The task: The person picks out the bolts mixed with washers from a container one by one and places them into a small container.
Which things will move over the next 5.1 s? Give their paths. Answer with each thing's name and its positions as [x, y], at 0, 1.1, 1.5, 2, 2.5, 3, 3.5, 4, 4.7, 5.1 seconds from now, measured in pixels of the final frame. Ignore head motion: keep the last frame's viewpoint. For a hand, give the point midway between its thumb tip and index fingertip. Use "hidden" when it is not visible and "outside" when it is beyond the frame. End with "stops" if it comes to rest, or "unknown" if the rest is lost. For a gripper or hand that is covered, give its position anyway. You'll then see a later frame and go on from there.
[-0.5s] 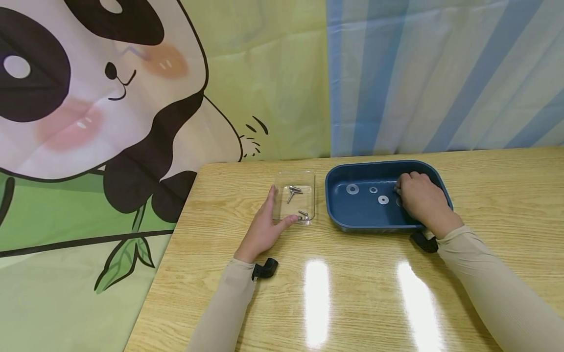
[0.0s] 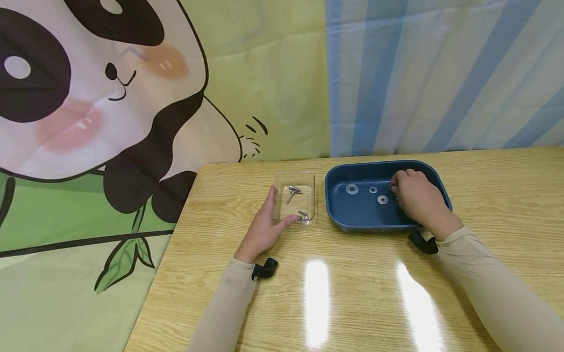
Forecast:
small metal bolt: [392, 188] [374, 187] [365, 186] [354, 187] [345, 189] [334, 190] [324, 192] [317, 193] [308, 196] [303, 197]
right hand: [394, 186] [376, 189] [367, 189] [356, 190] [346, 191] [335, 193] [326, 195] [317, 195] [307, 197] [303, 198]

